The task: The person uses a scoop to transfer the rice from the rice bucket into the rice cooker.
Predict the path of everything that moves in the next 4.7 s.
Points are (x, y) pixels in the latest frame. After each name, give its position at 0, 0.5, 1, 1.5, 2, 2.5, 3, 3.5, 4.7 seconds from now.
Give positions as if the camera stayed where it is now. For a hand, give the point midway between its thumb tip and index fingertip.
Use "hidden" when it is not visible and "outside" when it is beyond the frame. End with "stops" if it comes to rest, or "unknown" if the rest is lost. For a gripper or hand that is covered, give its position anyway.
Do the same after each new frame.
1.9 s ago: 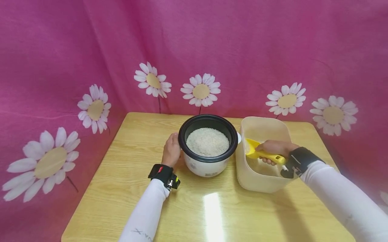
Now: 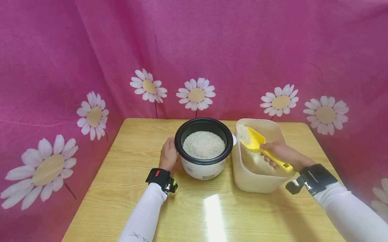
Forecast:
yellow plastic scoop: (260, 147) (257, 149) (258, 148) (258, 148) (258, 147) (259, 148) (261, 146) (269, 145) (239, 140)
right hand: (260, 150) (257, 153) (258, 151) (259, 151) (259, 150) (259, 150) (261, 148) (268, 147) (241, 146)

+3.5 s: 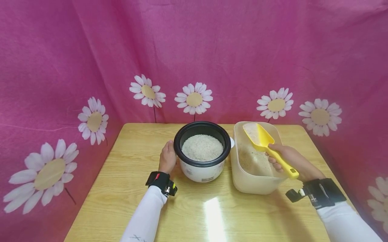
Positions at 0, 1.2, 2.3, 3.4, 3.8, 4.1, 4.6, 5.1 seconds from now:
yellow plastic scoop: (266, 146) (236, 142) (216, 141) (257, 137) (291, 151) (308, 159) (308, 168) (306, 176)
right hand: (265, 148) (239, 148) (222, 151) (256, 143) (287, 158) (303, 165) (304, 175) (303, 183)

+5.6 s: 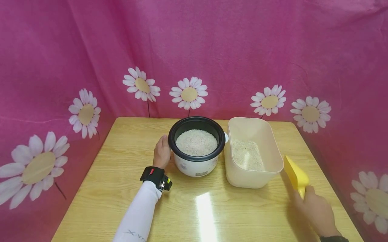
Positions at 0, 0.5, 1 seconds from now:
yellow plastic scoop: (300, 183) (301, 192) (300, 194)
right hand: (298, 189) (300, 202) (297, 205)

